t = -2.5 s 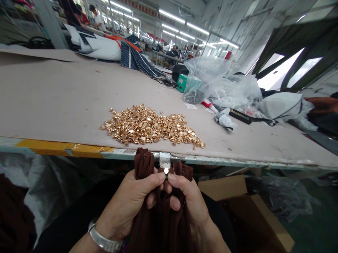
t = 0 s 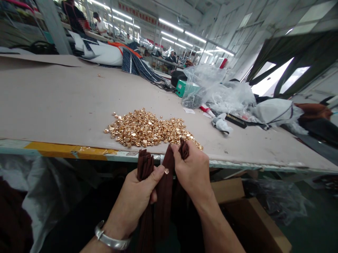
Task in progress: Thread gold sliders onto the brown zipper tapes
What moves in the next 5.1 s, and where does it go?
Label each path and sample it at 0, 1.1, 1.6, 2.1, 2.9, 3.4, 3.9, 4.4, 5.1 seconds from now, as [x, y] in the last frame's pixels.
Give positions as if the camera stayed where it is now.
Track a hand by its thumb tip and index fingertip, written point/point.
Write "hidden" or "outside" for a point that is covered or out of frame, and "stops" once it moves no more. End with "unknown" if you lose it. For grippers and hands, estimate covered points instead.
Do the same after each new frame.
bundle of brown zipper tapes: [146, 180] [147, 189] [146, 192] [145, 190] [154, 196] [146, 202] [143, 192] [140, 192] [144, 197]
bundle of brown zippers with gold sliders: [184, 153] [203, 161] [183, 196] [182, 199] [183, 191] [187, 198] [170, 212] [174, 207] [186, 196]
brown zipper tape: hidden hidden hidden hidden hidden hidden hidden [153, 236] [164, 222]
left hand: [165, 165]/[161, 180] [168, 182]/[165, 189] [165, 182]/[165, 192] [166, 181]/[163, 188] [177, 200]/[175, 197] [155, 179]/[167, 193] [152, 179]/[162, 183] [153, 181]/[159, 183] [169, 193]/[164, 191]
right hand: [174, 148]/[178, 156] [192, 149]/[195, 155] [169, 196]/[166, 194] [171, 188]/[163, 184] [162, 191]/[166, 191] [165, 196]/[165, 197] [142, 230]/[155, 213] [153, 210]/[155, 204] [168, 190]/[170, 197]

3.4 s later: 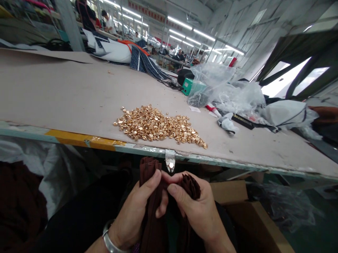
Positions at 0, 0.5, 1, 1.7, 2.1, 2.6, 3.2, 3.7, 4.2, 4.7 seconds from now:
bundle of brown zipper tapes: [151, 191] [147, 182] [145, 182] [149, 187] [149, 185] [148, 184] [148, 174] [150, 173] [152, 169] [151, 173]
bundle of brown zippers with gold sliders: [190, 190] [173, 202] [177, 198] [188, 189] [190, 196] [190, 191] [189, 183] [188, 181] [186, 179] [187, 162]
brown zipper tape: hidden hidden [156, 222] [167, 211] [166, 199] [169, 200] [168, 198] [168, 196] [166, 189] [169, 189]
left hand: [159, 171]/[170, 184] [157, 171]/[165, 176] [157, 173]/[163, 175] [173, 185]/[167, 182] [168, 181]/[165, 192] [167, 178]/[164, 189] [169, 169]/[162, 180] [171, 167]/[166, 177] [172, 164]/[166, 176] [168, 160]/[163, 176]
right hand: [169, 186]/[168, 188] [146, 216]/[158, 202] [156, 199]/[158, 194] [171, 182]/[173, 189] [172, 193]/[169, 191] [172, 185]/[175, 191] [177, 173]/[179, 185] [175, 170]/[177, 183] [175, 166]/[174, 177] [176, 152]/[180, 162]

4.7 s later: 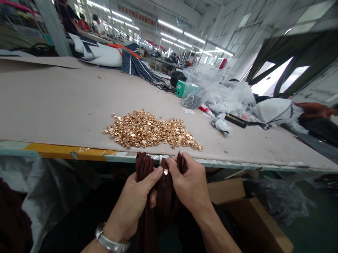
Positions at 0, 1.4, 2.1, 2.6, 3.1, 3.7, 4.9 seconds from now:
bundle of brown zipper tapes: [145, 183] [144, 190] [146, 192] [152, 194] [139, 191] [142, 193] [142, 181]
bundle of brown zippers with gold sliders: [182, 167] [185, 171] [179, 172] [185, 190] [189, 196] [185, 215] [184, 187]
brown zipper tape: hidden hidden hidden [163, 188] [164, 208] [162, 218] [163, 208]
left hand: [162, 167]/[158, 185] [163, 186]/[161, 191] [167, 193]/[163, 198] [175, 200]/[174, 192] [158, 180]/[157, 191] [161, 185]/[155, 205] [164, 178]/[157, 191]
right hand: [171, 158]/[175, 168] [170, 166]/[170, 168] [163, 170]/[167, 173] [163, 187]/[167, 193] [171, 184]/[170, 187] [169, 203]/[164, 203] [169, 179]/[173, 191]

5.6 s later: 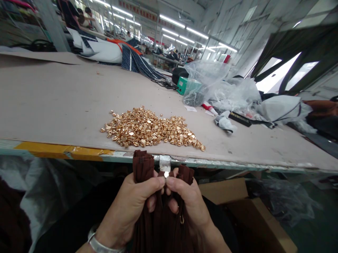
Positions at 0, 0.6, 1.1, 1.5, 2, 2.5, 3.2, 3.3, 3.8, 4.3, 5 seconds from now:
bundle of brown zipper tapes: [143, 181] [143, 184] [146, 181] [146, 189] [140, 191] [140, 194] [139, 195] [141, 195] [141, 192] [146, 201] [142, 199]
bundle of brown zippers with gold sliders: [184, 190] [185, 180] [181, 174] [199, 174] [182, 173] [187, 169] [188, 197] [187, 195] [183, 199] [188, 200] [188, 200]
brown zipper tape: [162, 212] [162, 208] [164, 201] [182, 197] hidden hidden hidden hidden hidden hidden hidden
gold zipper slider: hidden hidden hidden hidden hidden hidden [165, 187] [166, 185] [166, 180] [166, 173] [166, 173]
left hand: [166, 176]/[161, 191] [165, 177]/[159, 193] [169, 174]/[165, 181] [168, 186]/[164, 197] [163, 185]/[160, 194] [161, 184]/[162, 188] [163, 187]/[160, 186] [163, 187]/[160, 186] [164, 182]/[161, 184] [170, 209]/[170, 206] [167, 191]/[162, 194]
right hand: [169, 178]/[171, 191] [168, 169]/[171, 180] [164, 156]/[165, 162] [181, 153]/[188, 163] [168, 142]/[173, 146] [169, 166]/[169, 167] [168, 192]/[166, 195] [169, 189]/[166, 192] [170, 190]/[162, 184] [164, 195]/[162, 184] [167, 195]/[168, 195]

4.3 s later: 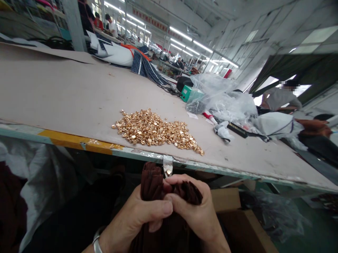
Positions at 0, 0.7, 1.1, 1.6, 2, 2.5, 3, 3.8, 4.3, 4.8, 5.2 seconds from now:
bundle of brown zipper tapes: [151, 193] [148, 191] [148, 193] [145, 190] [146, 182] [148, 179] [149, 180] [148, 180] [148, 181] [148, 180] [150, 179]
bundle of brown zippers with gold sliders: [189, 195] [188, 197] [189, 209] [189, 199] [187, 193] [185, 197] stops
brown zipper tape: hidden [165, 214] [165, 210] [167, 211] [166, 209] [166, 207] [166, 206] [166, 207] [166, 208] [167, 205] [166, 203]
left hand: [173, 201]/[172, 200] [170, 185]/[165, 189] [168, 185]/[163, 196] [164, 182]/[161, 190] [166, 175]/[161, 187] [169, 175]/[164, 186] [168, 174]/[165, 185] stops
right hand: [167, 189]/[166, 180] [170, 190]/[169, 191] [171, 203]/[169, 202] [170, 191]/[171, 196] [174, 179]/[172, 195] [173, 178]/[170, 190] [172, 177]/[170, 189] [172, 176]/[170, 189] [172, 175]/[169, 188] [172, 174]/[169, 185] [172, 173]/[170, 179]

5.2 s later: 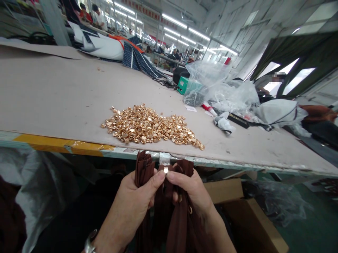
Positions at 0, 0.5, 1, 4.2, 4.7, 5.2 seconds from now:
bundle of brown zipper tapes: [144, 180] [140, 181] [138, 183] [212, 203] [225, 219] hidden
bundle of brown zippers with gold sliders: [183, 195] [184, 197] [185, 198] outside hidden hidden
left hand: [165, 171]/[159, 184] [161, 172]/[156, 183] [160, 173]/[155, 184] [227, 224]/[219, 224] [246, 247]/[203, 232] unknown
right hand: [168, 171]/[166, 178] [169, 179]/[170, 188] [170, 182]/[170, 190] unknown

